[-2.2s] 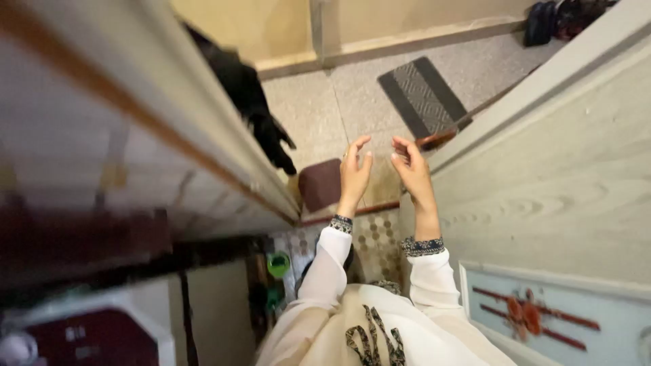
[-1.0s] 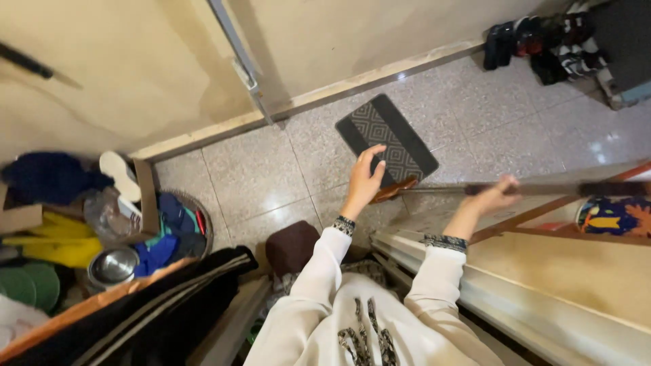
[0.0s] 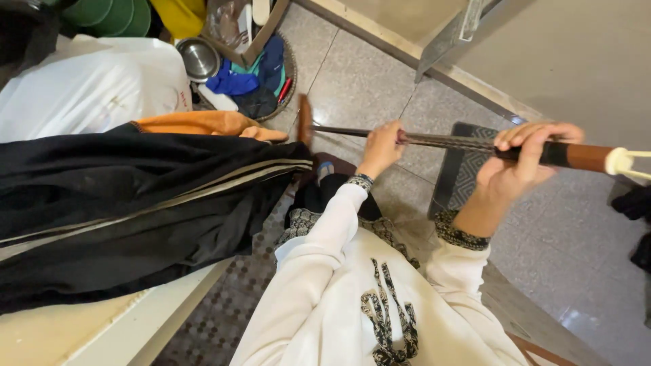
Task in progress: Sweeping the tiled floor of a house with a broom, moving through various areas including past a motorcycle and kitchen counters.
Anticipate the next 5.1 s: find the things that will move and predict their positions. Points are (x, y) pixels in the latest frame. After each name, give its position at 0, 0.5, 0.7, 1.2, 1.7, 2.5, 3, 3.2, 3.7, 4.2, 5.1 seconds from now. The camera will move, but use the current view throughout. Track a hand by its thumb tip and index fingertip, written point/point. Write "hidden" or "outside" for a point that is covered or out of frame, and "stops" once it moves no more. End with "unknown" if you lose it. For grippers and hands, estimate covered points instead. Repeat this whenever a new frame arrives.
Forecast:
long-handled broom with orange head: (409, 137) (426, 149) (443, 154) (422, 146) (390, 139) (362, 73) (418, 96) (419, 89) (464, 127) (445, 177) (504, 212)
left hand: (406, 143)/(402, 133) (431, 147)/(425, 151) (445, 151)/(437, 157) (422, 147)/(419, 145) (389, 148)/(388, 143) (364, 83)/(362, 69) (430, 106)/(420, 110) (415, 105)/(416, 99) (459, 133)/(450, 134) (428, 180)/(425, 174) (478, 187)/(462, 188)
right hand: (539, 130)/(553, 133) (483, 166)/(488, 182) (558, 200)/(556, 192) (475, 158)/(477, 171) (499, 141)/(499, 148) (412, 112)/(414, 116) (444, 127)/(452, 133) (503, 141)/(500, 146) (488, 159)/(493, 164) (547, 222)/(520, 218) (549, 284)/(532, 273)

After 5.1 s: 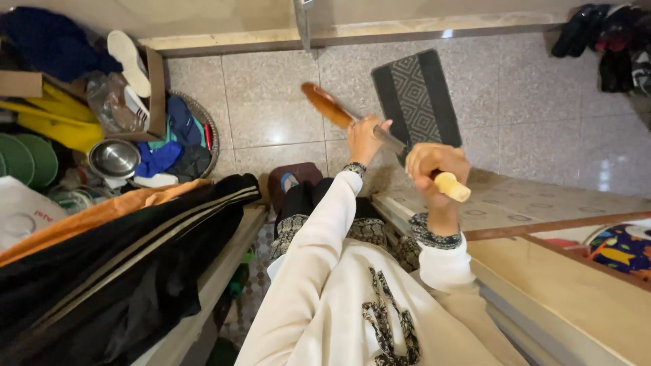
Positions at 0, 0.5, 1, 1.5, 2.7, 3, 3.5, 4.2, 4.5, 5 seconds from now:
long-handled broom with orange head: (384, 137) (411, 203) (413, 179) (429, 139) (478, 48) (436, 65) (550, 51) (541, 63) (603, 41) (582, 45)
left hand: (390, 122)/(379, 131) (408, 205)/(417, 197) (408, 176)/(422, 175) (418, 140)/(423, 130) (462, 70)/(458, 61) (418, 76)/(413, 78) (522, 71)/(526, 59) (497, 86)/(495, 81) (561, 69)/(565, 61) (536, 68)/(541, 62)
right hand: (422, 184)/(425, 179) (550, 262)/(520, 247) (500, 265)/(505, 281) (480, 167)/(475, 165) outside/(643, 87) (590, 49)/(577, 65) outside outside outside outside

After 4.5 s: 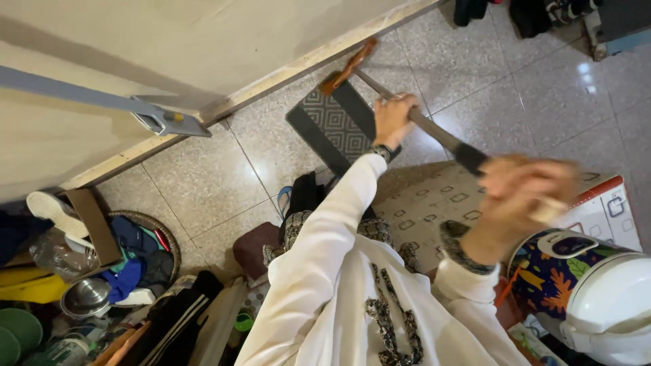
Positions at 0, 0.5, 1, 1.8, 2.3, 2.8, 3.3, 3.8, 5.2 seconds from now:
long-handled broom with orange head: (417, 118) (407, 116) (398, 139) (299, 113) (278, 112) (396, 103) (444, 153) (413, 123) (457, 122)
dark gray doormat with diamond pattern: (341, 125) (341, 125) (341, 125) (341, 125) (341, 125) (341, 125) (341, 125) (351, 130) (358, 142)
left hand: (417, 116)/(417, 108) (397, 117)/(399, 111) (397, 132)/(394, 128) (324, 106)/(321, 105) (323, 107)/(316, 99) (376, 109)/(374, 93) (347, 125)/(346, 117) (307, 126)/(305, 120) (325, 127)/(323, 126)
right hand: (524, 184)/(516, 174) (560, 133)/(584, 127) (520, 183)/(539, 164) (401, 147)/(415, 133) (353, 140)/(366, 125) (370, 111)/(376, 90) (370, 119)/(375, 117) (366, 113)/(370, 117) (378, 124)/(380, 125)

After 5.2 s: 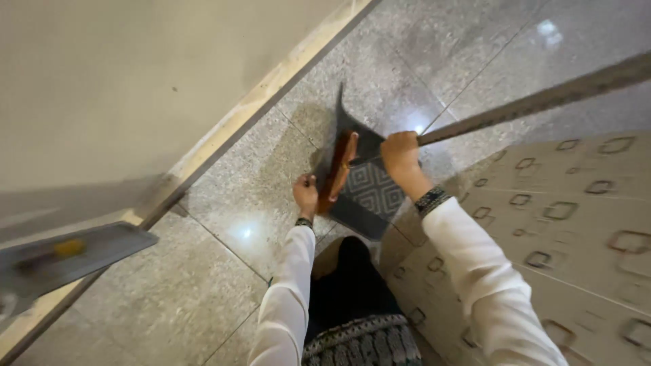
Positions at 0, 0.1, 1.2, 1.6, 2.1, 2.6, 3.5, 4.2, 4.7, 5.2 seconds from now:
long-handled broom with orange head: (519, 108) (572, 107) outside (553, 93) (521, 42) (545, 38) (591, 9) (520, 107) outside (490, 171)
dark gray doormat with diamond pattern: (360, 178) (366, 183) outside outside outside outside outside outside (274, 130) (129, 324)
left hand: (311, 174)/(307, 173) (326, 175)/(322, 172) outside outside outside outside outside outside (263, 119)/(250, 125) (146, 358)/(146, 355)
right hand: (390, 149)/(393, 149) (415, 146)/(417, 148) (613, 109)/(601, 114) (558, 100)/(547, 99) (523, 63)/(535, 52) (549, 58)/(547, 52) (598, 52)/(594, 45) (524, 124)/(520, 126) (439, 142)/(436, 133) (308, 237)/(307, 225)

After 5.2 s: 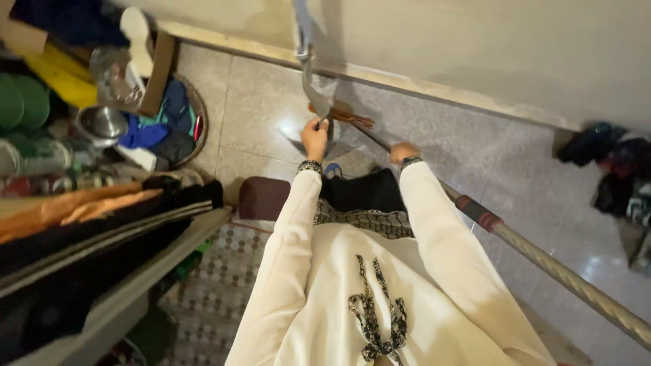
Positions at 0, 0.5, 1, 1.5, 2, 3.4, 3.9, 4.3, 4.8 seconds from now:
long-handled broom with orange head: (476, 211) (448, 179) (424, 189) (407, 210) (430, 220) (367, 171) (360, 181) (372, 197) (429, 236)
dark gray doormat with diamond pattern: (318, 102) (283, 152) (273, 156) (234, 159) (275, 125) (265, 112) stops
left hand: (327, 118)/(323, 117) (256, 150)/(250, 152) (236, 153)/(233, 154) (229, 152)/(227, 155) (245, 133)/(244, 133) (361, 184)/(363, 166) (359, 186)/(362, 178) (373, 190)/(376, 180) (438, 234)/(432, 227)
right hand: (394, 156)/(396, 153) (356, 150)/(355, 144) (338, 154)/(333, 145) (362, 173)/(362, 171) (390, 179)/(392, 183) (366, 184)/(368, 161) (431, 163)/(414, 156) (501, 285)/(485, 248) (413, 286)/(422, 289)

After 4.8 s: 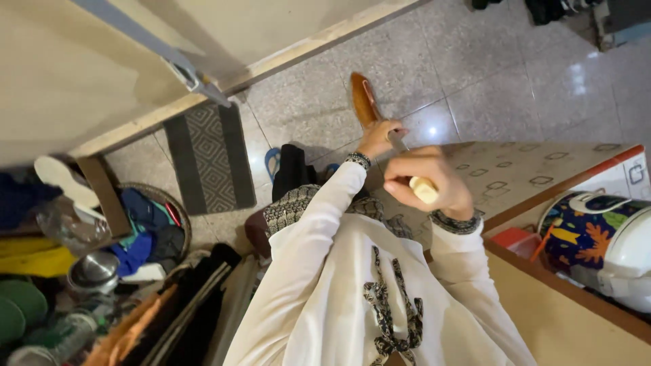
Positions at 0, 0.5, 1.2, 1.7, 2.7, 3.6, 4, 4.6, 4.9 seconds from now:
long-handled broom with orange head: (397, 138) (349, 102) (411, 53) (443, 18) (471, 6) (414, 115) (411, 146) (458, 150) (479, 182)
left hand: (411, 135)/(403, 133) (355, 111)/(357, 104) (410, 79)/(412, 75) (442, 43)/(435, 46) (451, 52)/(445, 47) (385, 146)/(383, 146) (379, 172)/(376, 171) (424, 173)/(419, 166) (443, 192)/(441, 189)
right hand: (399, 182)/(409, 179) (481, 78)/(462, 89) (511, 73)/(501, 66) outside/(463, 14) outside (461, 93)/(432, 113) (429, 206)/(400, 183) (506, 165)/(466, 164) (531, 261)/(488, 240)

